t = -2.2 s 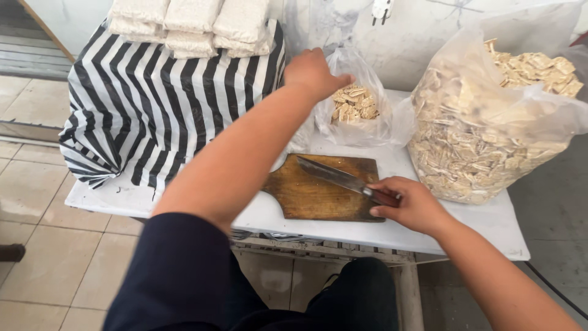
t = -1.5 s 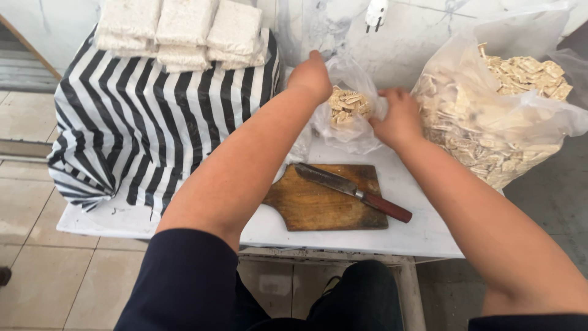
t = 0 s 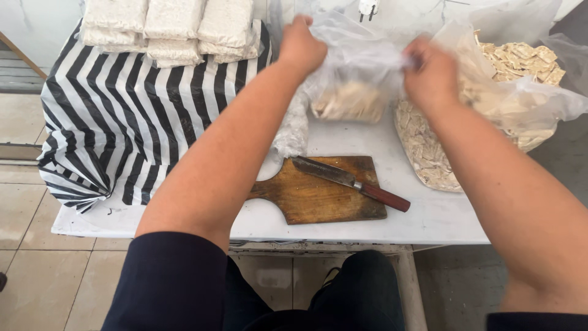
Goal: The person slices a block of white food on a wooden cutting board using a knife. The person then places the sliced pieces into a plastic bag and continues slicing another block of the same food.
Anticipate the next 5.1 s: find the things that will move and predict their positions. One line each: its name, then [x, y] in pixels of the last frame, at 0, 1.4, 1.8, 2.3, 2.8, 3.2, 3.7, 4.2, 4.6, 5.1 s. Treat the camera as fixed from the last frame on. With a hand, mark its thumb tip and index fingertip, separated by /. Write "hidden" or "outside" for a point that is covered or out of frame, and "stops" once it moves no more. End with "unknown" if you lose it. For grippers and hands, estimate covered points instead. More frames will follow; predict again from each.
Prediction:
knife with wooden handle: [351, 182] [351, 182] [351, 182] [351, 182] [351, 182] [351, 182] [352, 183] [360, 178] [382, 190] [375, 223]
small clear plastic bag of slices: [351, 81] [355, 104] [351, 99] [354, 99] [356, 100] [353, 95] [340, 111] stops
white tempeh block: [175, 16] [175, 16] [175, 16] [175, 16] [175, 16] [175, 16] [187, 22] [185, 36] [329, 189] [334, 196]
clear plastic wrapper: hidden hidden hidden hidden hidden hidden hidden hidden [312, 201] [304, 190]
left hand: [318, 41]/[309, 14] [334, 82]/[338, 58] [334, 119]/[316, 72] [310, 108]/[313, 110] [335, 117]/[310, 99] [344, 126]/[336, 92] [218, 45]/[188, 8] [166, 3]/[171, 12] [328, 148]/[326, 145] [333, 202]/[319, 171]
right hand: [403, 72]/[402, 61] [371, 59]/[365, 55] [379, 111]/[373, 81] [381, 132]/[373, 109] [380, 135]/[388, 111] [376, 124]/[373, 104] [375, 210]/[375, 182] [382, 203]/[379, 193] [399, 221]/[392, 213] [398, 254]/[389, 234]

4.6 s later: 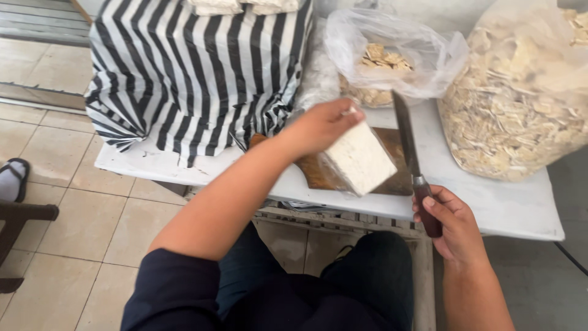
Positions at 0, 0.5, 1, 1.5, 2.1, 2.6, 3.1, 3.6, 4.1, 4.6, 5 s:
knife with wooden handle: [413, 164] [402, 195] [383, 190] [383, 185] [393, 205] [383, 185] [382, 179] [369, 164] [357, 146] [356, 147] [380, 177]
white tempeh block: [358, 154] [363, 163] [358, 161] [358, 157] [365, 178] [356, 158] [357, 154] [355, 149] [352, 151] stops
clear plastic wrapper: [338, 170] [331, 158] [323, 147] stops
left hand: [360, 116]/[358, 115] [359, 173]/[348, 141] [362, 192]/[356, 159] [363, 188]/[356, 156] [371, 208]/[365, 176] [349, 182]/[345, 164] [361, 192]/[359, 165] stops
right hand: [427, 200]/[420, 192] [423, 231]/[415, 212] [408, 226]/[404, 206] [408, 222]/[402, 204] [413, 237]/[411, 225] [404, 217]/[403, 209] [403, 214]/[400, 203] [388, 198]/[390, 184] [373, 171]/[376, 164] [372, 171]/[374, 165] [399, 206]/[399, 194]

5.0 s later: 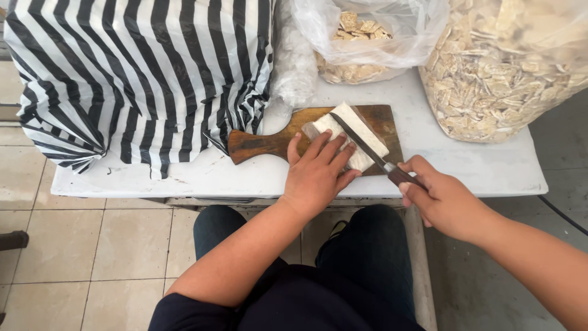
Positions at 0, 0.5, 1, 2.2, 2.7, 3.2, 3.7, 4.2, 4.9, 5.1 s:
knife with wooden handle: [379, 159] [384, 166] [381, 165] [386, 175] [416, 157] [374, 88] [394, 80] [411, 84] [423, 89] [427, 93]
white tempeh block: [350, 138] [349, 139] [351, 139] [349, 138] [352, 142] [353, 138] [345, 131] [352, 130] [370, 128] [372, 130]
white tempeh half strip: hidden hidden hidden hidden [347, 152] [347, 149] [336, 142] [335, 140] [326, 139] [314, 133]
clear plastic wrapper: [311, 131] [310, 131] [310, 131] [308, 131] hidden hidden hidden hidden [347, 117] [352, 115]
left hand: [357, 172]/[351, 147] [355, 172]/[349, 146] [356, 172]/[350, 147] [354, 168]/[348, 145] [359, 166]/[322, 122] [355, 177]/[332, 121] [358, 133]/[355, 118] [349, 129]/[344, 121] [321, 121]/[330, 114] [307, 121]/[308, 107]
right hand: [398, 186]/[397, 173] [406, 194]/[401, 179] [404, 193]/[400, 180] [413, 207]/[406, 194] [425, 202]/[428, 196] [359, 142]/[370, 124] [361, 139]/[376, 128] [365, 135]/[384, 125] [372, 138]/[391, 128] [374, 138]/[393, 128]

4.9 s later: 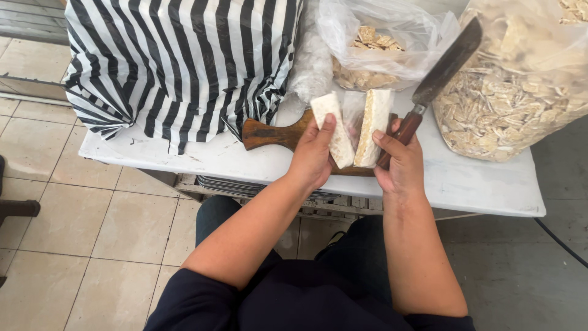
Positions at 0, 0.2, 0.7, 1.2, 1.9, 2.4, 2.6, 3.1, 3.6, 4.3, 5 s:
knife with wooden handle: [427, 94] [431, 98] [472, 98] [444, 93] [450, 64] [470, 70] [466, 75] [499, 116] [478, 126] [492, 118] [384, 89]
white tempeh block: [375, 127] [377, 129] [407, 133] [391, 122] [371, 131] [347, 121] [338, 117] [351, 117] [333, 119] [346, 132] [346, 132]
white tempeh half strip: [333, 130] [322, 123] [334, 133] [350, 146] stops
clear plastic wrapper: [355, 115] [359, 114] [379, 129] [396, 103] [391, 135] [374, 135] [370, 137] [397, 194] [389, 201] [388, 188] [346, 144]
left hand: [330, 116]/[338, 112] [316, 115]/[319, 103] [349, 129]/[338, 106] [392, 142]/[380, 115] [382, 147]/[370, 126] [368, 121]/[349, 100] [342, 99]/[344, 92] [361, 90]/[361, 82] [354, 126]/[341, 91] [384, 166]/[383, 117] [339, 150]/[354, 129]
right hand: [376, 136]/[395, 129] [378, 137]/[397, 130] [402, 141]/[426, 135] [386, 141]/[404, 133] [390, 117]/[410, 111] [398, 121]/[420, 115] [400, 130]/[421, 122] [433, 174]/[452, 161] [421, 180]/[439, 170] [423, 169]/[442, 160] [339, 153]/[350, 135]

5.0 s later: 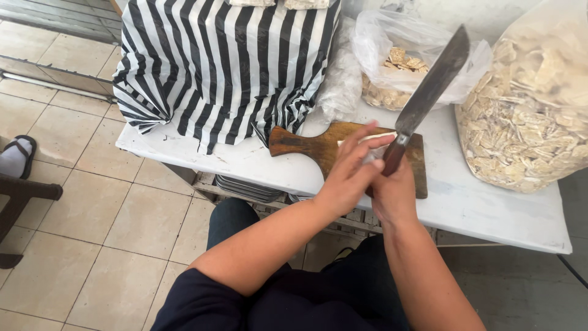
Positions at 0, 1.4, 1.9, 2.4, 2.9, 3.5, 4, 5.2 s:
knife with wooden handle: [416, 110] [391, 38] [401, 41] [397, 48] [433, 114] [434, 169] [428, 177] [401, 174]
clear plastic wrapper: [372, 160] [352, 90] [353, 93] [359, 92] [349, 107] [345, 107] [339, 107] [339, 107]
left hand: [366, 165]/[382, 146] [341, 77]/[344, 67] [349, 100]/[352, 82] [347, 77]/[353, 68] [345, 115]/[347, 93] [340, 120]/[334, 109] [379, 182]/[378, 140] [361, 178]/[363, 142]
right hand: [363, 168]/[376, 152] [358, 95]/[370, 86] [364, 93]/[378, 84] [363, 103]/[376, 93] [409, 165]/[420, 155] [420, 210]/[422, 198] [437, 212]/[436, 193] [412, 203]/[412, 197]

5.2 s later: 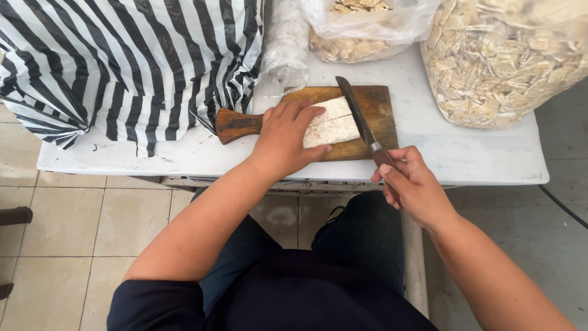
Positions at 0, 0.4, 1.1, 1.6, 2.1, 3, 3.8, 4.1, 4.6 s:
left hand: [327, 149]/[321, 109] [339, 145]/[332, 111] [344, 139]/[346, 113] [343, 136]/[347, 112] stops
right hand: [384, 165]/[385, 157] [381, 169]/[383, 159] [381, 169]/[382, 162] [385, 170]/[386, 162] [383, 175]/[384, 167] [374, 164]/[375, 158] [386, 175]/[386, 169] [372, 165]/[373, 157] [384, 161]/[383, 156]

